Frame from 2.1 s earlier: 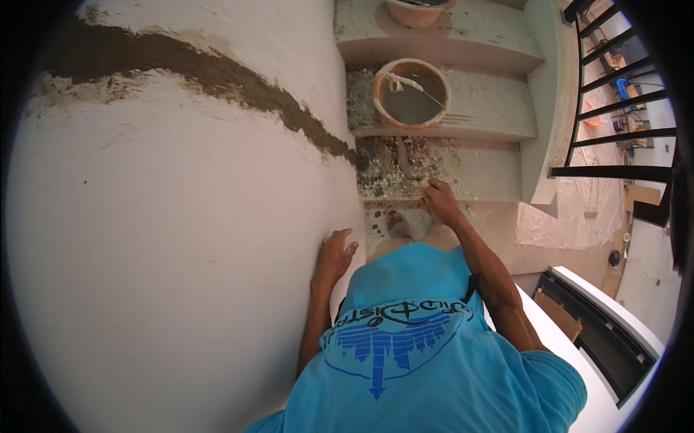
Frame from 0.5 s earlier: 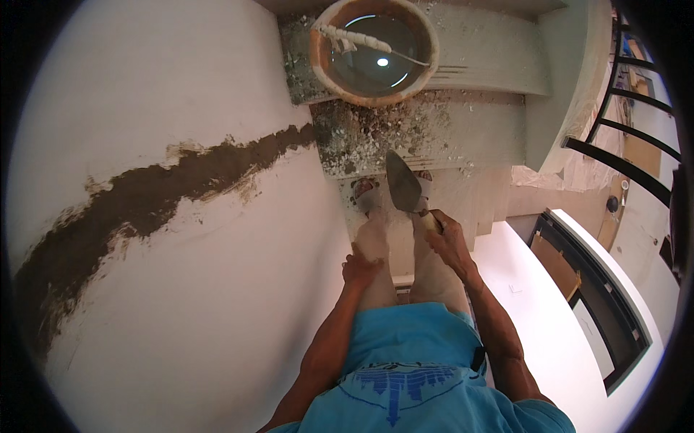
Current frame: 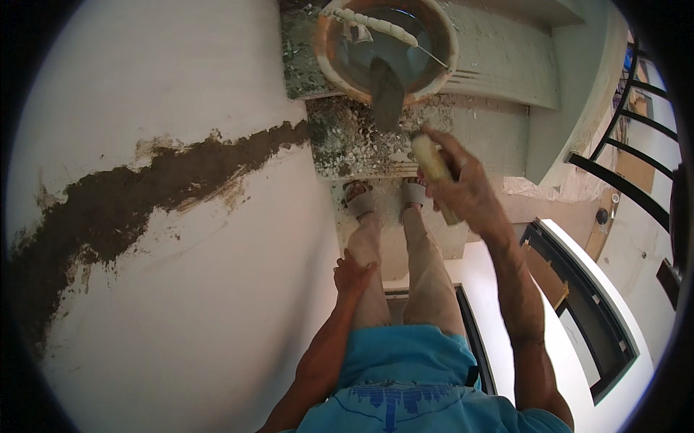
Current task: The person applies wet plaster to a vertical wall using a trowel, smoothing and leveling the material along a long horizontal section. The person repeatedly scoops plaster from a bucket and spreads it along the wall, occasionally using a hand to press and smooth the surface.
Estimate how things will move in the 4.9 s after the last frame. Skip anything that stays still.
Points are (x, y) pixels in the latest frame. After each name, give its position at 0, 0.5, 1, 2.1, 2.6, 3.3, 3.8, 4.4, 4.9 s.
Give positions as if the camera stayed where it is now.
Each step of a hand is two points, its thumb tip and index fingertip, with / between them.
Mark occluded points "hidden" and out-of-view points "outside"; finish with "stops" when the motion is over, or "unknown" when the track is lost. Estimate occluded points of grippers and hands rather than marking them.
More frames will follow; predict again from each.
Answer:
metal trowel with wooden handle: (399, 124) (383, 59) (390, 65) (328, 159) (320, 155) (310, 167) (303, 166) (312, 161) (304, 171)
right hand: (430, 186)/(426, 131) (402, 62)/(390, 67) (419, 71)/(400, 72) (342, 184)/(346, 167) (334, 178)/(337, 162) (326, 197)/(329, 175) (321, 199)/(323, 175) (331, 194)/(335, 170) (333, 203)/(333, 174)

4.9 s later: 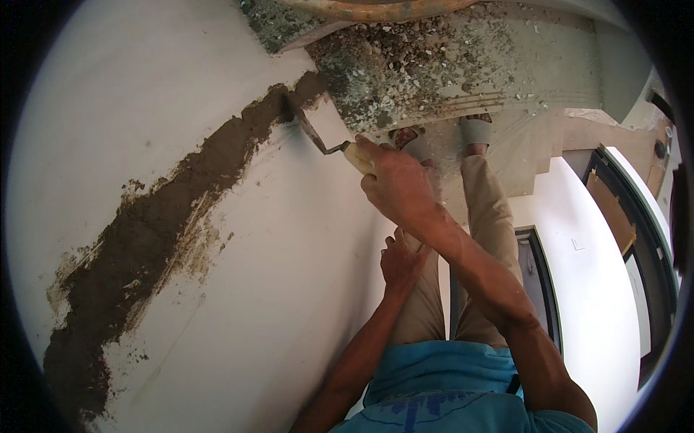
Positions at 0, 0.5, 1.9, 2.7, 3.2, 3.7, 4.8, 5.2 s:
metal trowel with wooden handle: (322, 142) (304, 163) (282, 199) (273, 288) (259, 313) (230, 270) (211, 323) (246, 358)
left hand: (429, 245)/(401, 229) (428, 248)/(409, 233) (434, 240)/(402, 226) (434, 248)/(403, 227) (444, 270)/(409, 237) unknown
right hand: (373, 178)/(366, 136) (362, 208)/(353, 157) (346, 253)/(328, 193) (362, 308)/(332, 270) (351, 333)/(316, 291) (350, 283)/(286, 229) (336, 341)/(252, 304) (363, 361)/(287, 342)

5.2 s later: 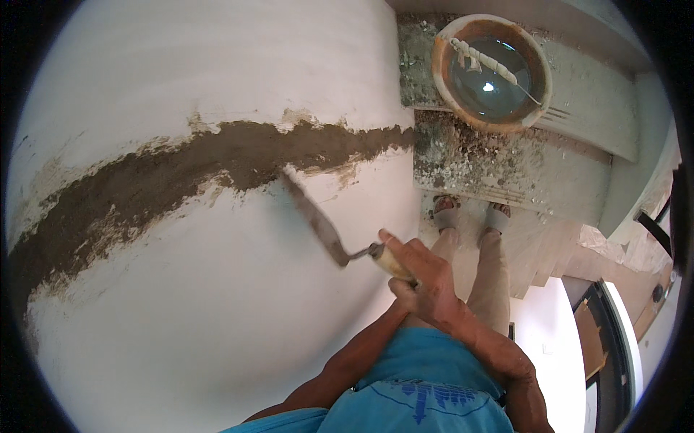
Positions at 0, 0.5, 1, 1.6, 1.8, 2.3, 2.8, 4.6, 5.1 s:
metal trowel with wooden handle: (335, 246) (298, 282) (340, 261) (433, 177) (420, 166) (405, 168) (414, 202) hidden hidden
right hand: (402, 280)/(385, 232) (382, 309)/(355, 262) (400, 298)/(380, 247) (444, 208)/(448, 183) (434, 200)/(437, 176) (419, 207)/(421, 179) (438, 231)/(437, 210) unknown

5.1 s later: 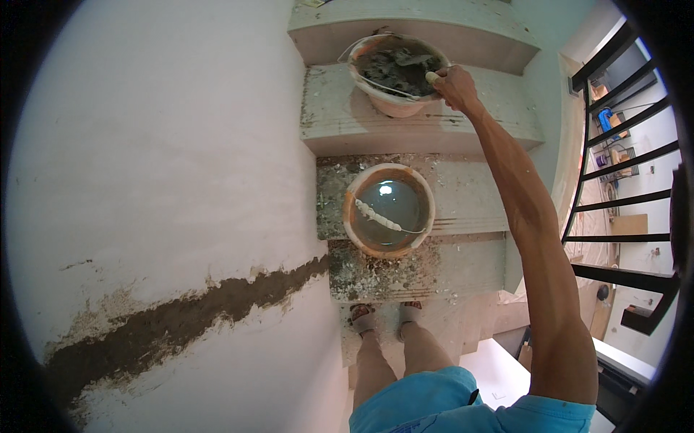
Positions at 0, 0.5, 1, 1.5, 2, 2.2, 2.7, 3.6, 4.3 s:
metal trowel with wooden handle: (418, 74) (425, 61) (380, 274) (367, 295) (350, 289) (345, 286) (337, 283) (321, 286) (335, 279)
right hand: (431, 76)/(436, 84) (449, 98)/(447, 99) (424, 299)/(412, 284) (391, 321)/(391, 308) (370, 314)/(371, 300) (364, 311)/(365, 296) (359, 307)/(358, 292) (335, 315)/(339, 296) (354, 304)/(354, 288)

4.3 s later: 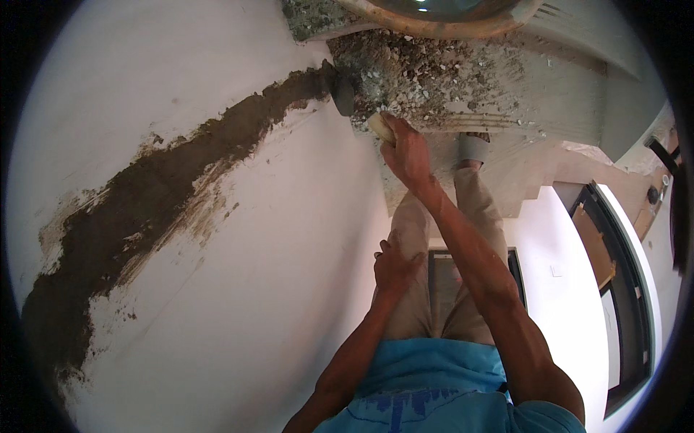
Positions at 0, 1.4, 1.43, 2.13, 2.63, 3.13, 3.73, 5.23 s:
metal trowel with wooden handle: (348, 104) (351, 104) (350, 105) (328, 119) (346, 123) (351, 146) (347, 105) (346, 147)
right hand: (389, 142)/(385, 113) (392, 142)/(388, 115) (391, 141)/(387, 114) (363, 164)/(360, 128) (387, 167)/(383, 131) (406, 187)/(395, 150) (392, 140)/(385, 111) (391, 190)/(384, 155)

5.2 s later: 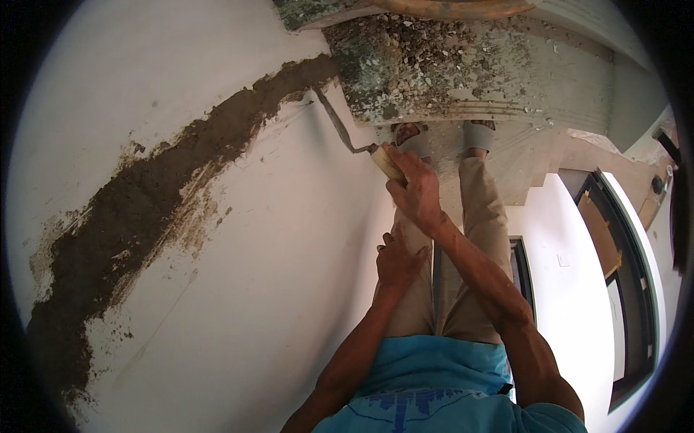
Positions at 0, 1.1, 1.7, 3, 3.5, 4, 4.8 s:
metal trowel with wooden handle: (347, 139) (344, 98) (337, 105) (340, 100) (337, 124) (332, 116) (348, 108)
right hand: (396, 183)/(387, 146) (376, 134)/(375, 107) (369, 147)/(365, 113) (374, 141)/(372, 106) (377, 171)/(373, 132) (366, 166)/(362, 126) (374, 152)/(373, 117)

